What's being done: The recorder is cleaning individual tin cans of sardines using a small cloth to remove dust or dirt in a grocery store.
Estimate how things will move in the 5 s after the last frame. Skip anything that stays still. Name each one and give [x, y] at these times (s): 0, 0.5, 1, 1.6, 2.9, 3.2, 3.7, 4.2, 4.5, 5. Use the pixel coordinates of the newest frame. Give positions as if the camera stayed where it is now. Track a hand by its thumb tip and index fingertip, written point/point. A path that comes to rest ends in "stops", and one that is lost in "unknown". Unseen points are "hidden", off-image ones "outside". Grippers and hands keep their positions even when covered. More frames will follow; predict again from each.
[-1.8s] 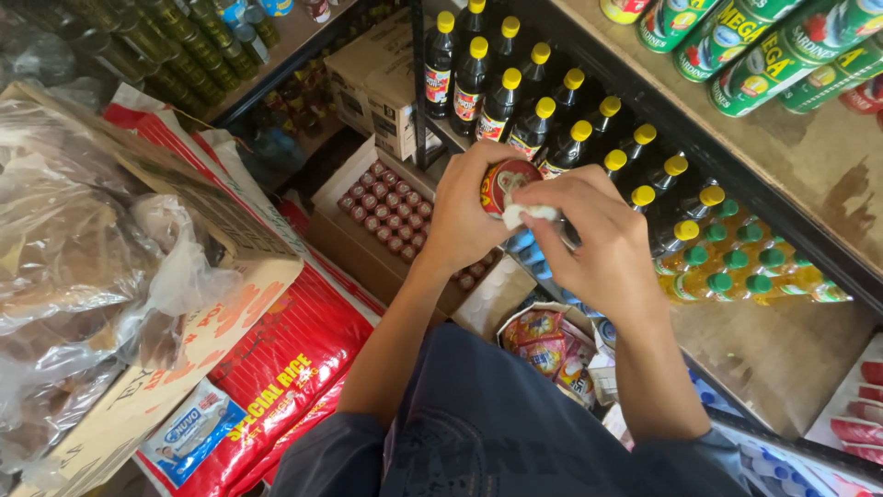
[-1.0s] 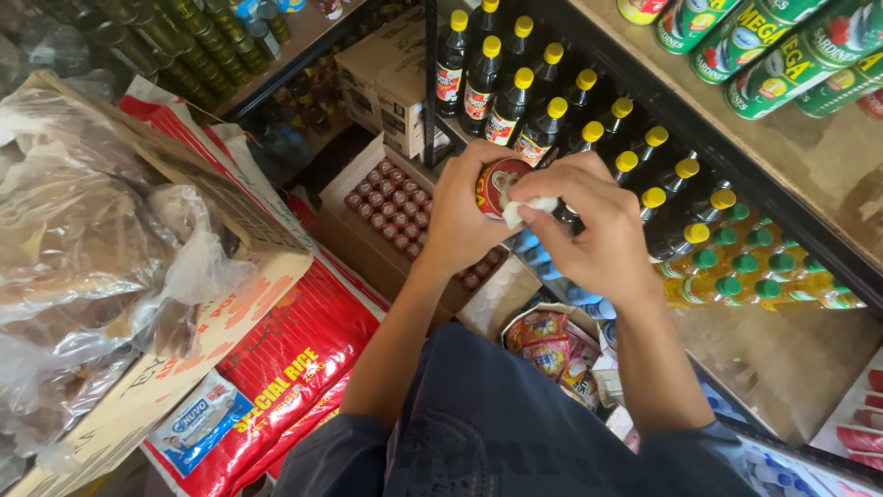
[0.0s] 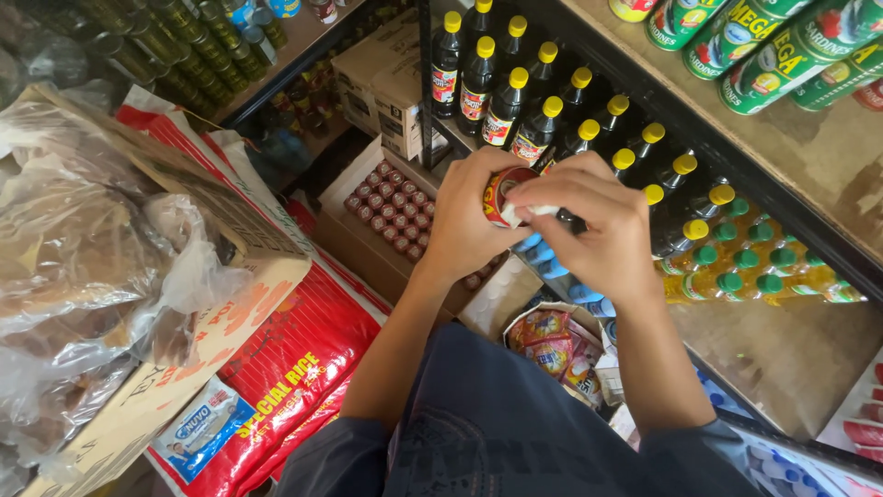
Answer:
red sardine can: [506, 195] [514, 204] [506, 194] [524, 214] [488, 185] [491, 196] [500, 187] [495, 193] stops
small white cloth: [521, 213] [531, 190] [522, 220] [539, 203] [497, 204] [509, 199] [487, 218] [500, 199] [498, 200] [482, 223]
left hand: [546, 218]/[529, 162] [549, 219]/[533, 168] [545, 218]/[524, 164] [554, 231]/[543, 178] [469, 168]/[500, 170] [466, 172]/[503, 175] [470, 163]/[514, 169] [466, 165]/[501, 173] [461, 152]/[497, 162] [466, 163]/[506, 173]
right hand: [515, 200]/[514, 202] [523, 181]/[525, 178] [521, 213]/[516, 210] [538, 180]/[538, 189] [506, 208]/[503, 208] [515, 198]/[513, 198] [503, 219]/[500, 219] [512, 200]/[510, 197] [511, 201]/[507, 201] [494, 219]/[493, 223]

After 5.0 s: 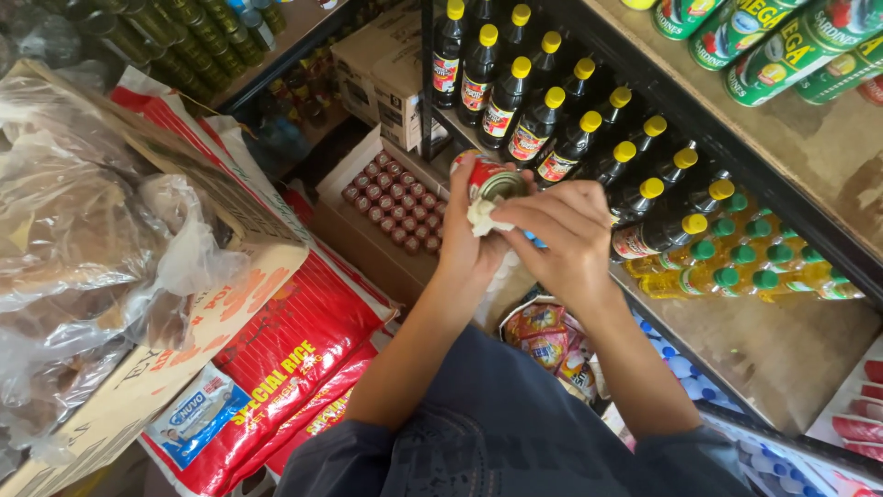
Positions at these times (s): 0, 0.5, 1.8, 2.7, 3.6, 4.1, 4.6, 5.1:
small white cloth: [484, 217] [497, 195] [503, 208] [522, 172] [490, 189] [485, 210] [516, 179] [492, 203]
left hand: [468, 156]/[508, 167] [464, 149]/[496, 158] [461, 173]/[490, 165] [470, 160]/[480, 172] [473, 165]/[492, 171] [458, 156]/[492, 158] [460, 155]/[479, 167] [464, 158]/[485, 164]
right hand: [497, 212]/[496, 217] [510, 192]/[508, 194] [517, 210]/[513, 207] [530, 179]/[531, 172] [502, 186]/[497, 181] [495, 209]/[493, 205] [522, 181]/[524, 177] [501, 198]/[500, 196]

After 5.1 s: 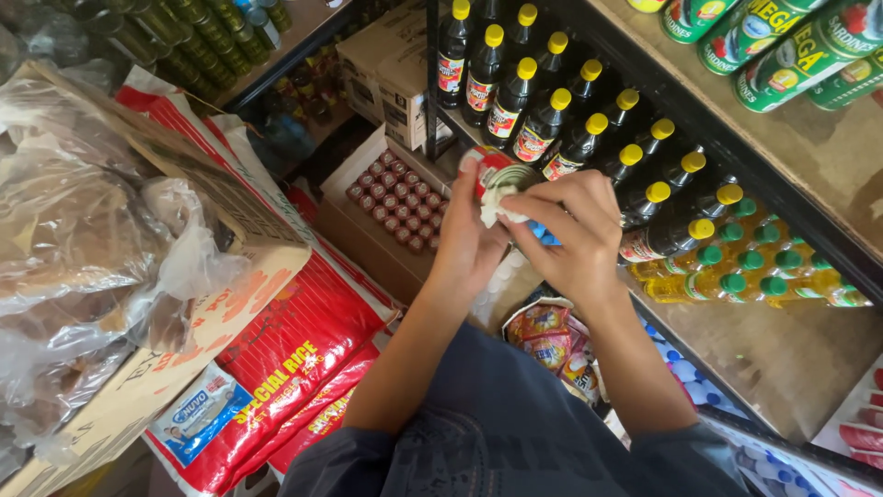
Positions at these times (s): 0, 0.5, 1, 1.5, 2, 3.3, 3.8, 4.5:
red sardine can: [502, 181] [496, 187] [495, 179] [492, 187] [501, 187] [497, 195] [501, 189] [464, 199]
small white cloth: [497, 207] [506, 187] [486, 211] [515, 189] [499, 198] [517, 202] [493, 220] [453, 243]
left hand: [469, 161]/[490, 167] [460, 162]/[500, 164] [459, 163]/[496, 163] [457, 159]/[489, 168] [472, 168]/[497, 178] [467, 164]/[504, 170] [465, 171]/[500, 174] [436, 201]/[465, 198]
right hand: [506, 203]/[505, 201] [510, 191]/[513, 187] [497, 210]/[495, 208] [522, 189]/[517, 188] [508, 193]/[501, 194] [520, 204]/[520, 200] [500, 220]/[501, 218] [459, 245]/[459, 241]

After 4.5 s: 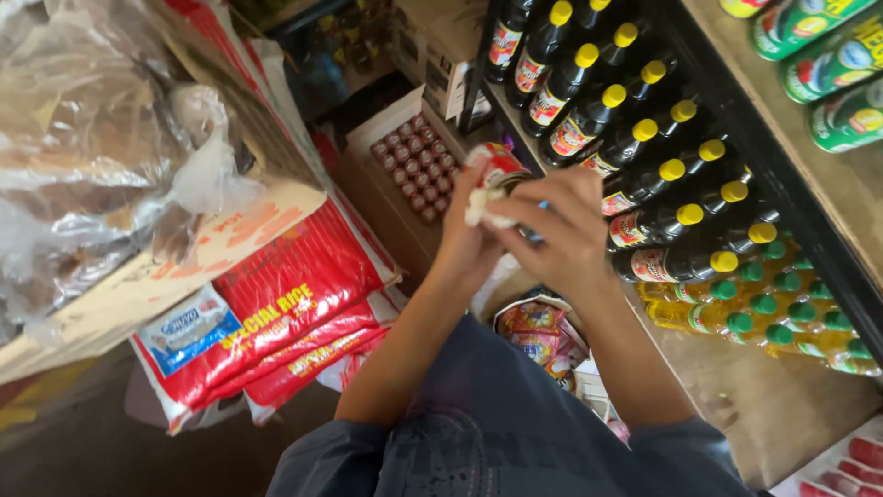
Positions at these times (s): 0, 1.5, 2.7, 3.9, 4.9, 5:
small white cloth: [484, 208] [529, 185] [549, 161] [560, 264] [556, 253] [575, 234]
left hand: [472, 166]/[500, 170] [517, 185]/[513, 147] [552, 167]/[544, 153] [622, 176]/[635, 140] [638, 146]/[640, 128] [652, 139]/[651, 102]
right hand: [490, 212]/[491, 208] [539, 180]/[532, 179] [559, 160]/[558, 157] [559, 271]/[567, 259] [549, 252]/[557, 248] [574, 235]/[581, 230]

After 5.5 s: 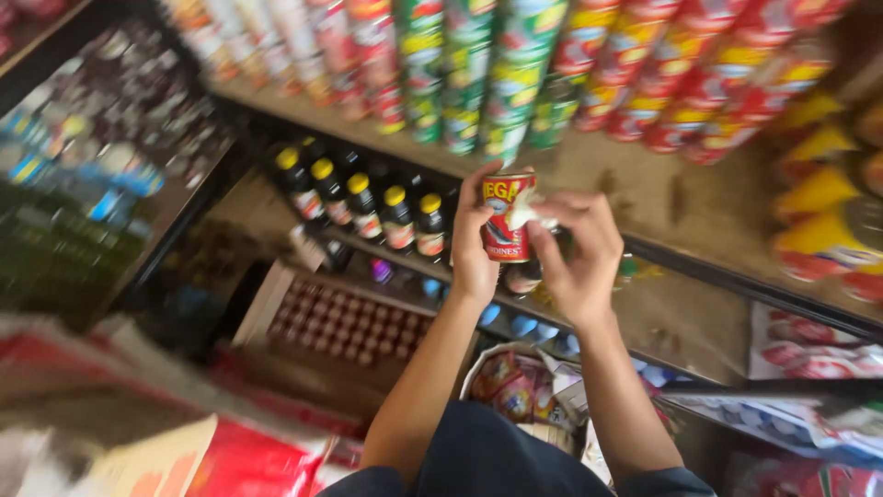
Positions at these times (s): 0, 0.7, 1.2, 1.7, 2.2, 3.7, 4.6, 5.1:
small white cloth: [524, 211] [499, 237] [482, 231] [483, 180] [476, 174] [478, 170] [492, 162] [491, 186]
red sardine can: [506, 215] [494, 203] [482, 215] [471, 216] [471, 218] [468, 202] [472, 203] [471, 208]
left hand: [495, 207]/[500, 160] [478, 186]/[487, 165] [465, 193]/[472, 177] [445, 182]/[471, 176] [457, 186]/[474, 174] [465, 175]/[472, 160] stops
right hand: [529, 221]/[534, 205] [506, 236]/[506, 228] [480, 232]/[489, 223] [477, 183]/[487, 168] [471, 180]/[485, 167] [468, 180]/[487, 167] [480, 170]/[498, 159] [486, 188]/[506, 176]

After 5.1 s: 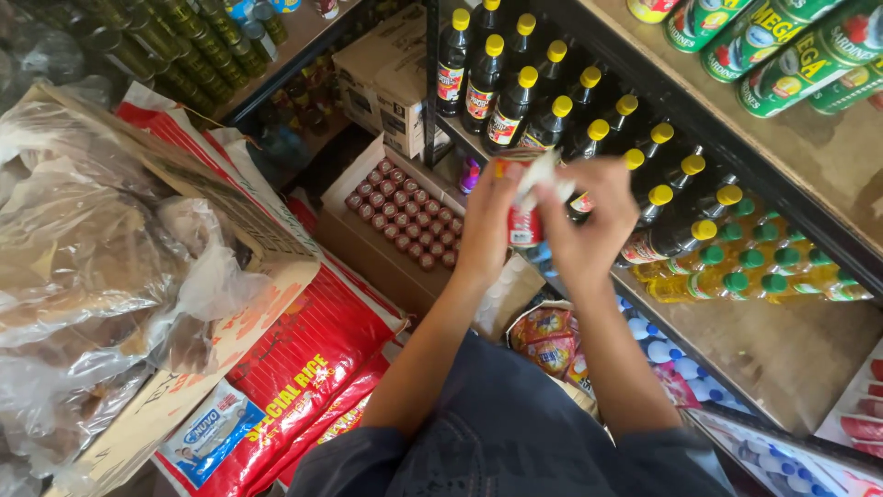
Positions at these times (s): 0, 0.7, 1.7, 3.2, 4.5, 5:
small white cloth: [541, 181] [516, 213] [516, 203] [543, 177] [506, 237] [513, 214]
red sardine can: [519, 202] [501, 189] [502, 193] [524, 210] [488, 192] [495, 184]
left hand: [514, 167]/[527, 154] [490, 168]/[492, 154] [499, 167]/[501, 158] [520, 182]/[525, 166] [488, 163]/[481, 153] [488, 158]/[493, 144]
right hand: [536, 183]/[556, 173] [506, 217]/[527, 205] [506, 208]/[525, 197] [530, 185]/[552, 174] [495, 239]/[513, 227] [501, 218]/[523, 208]

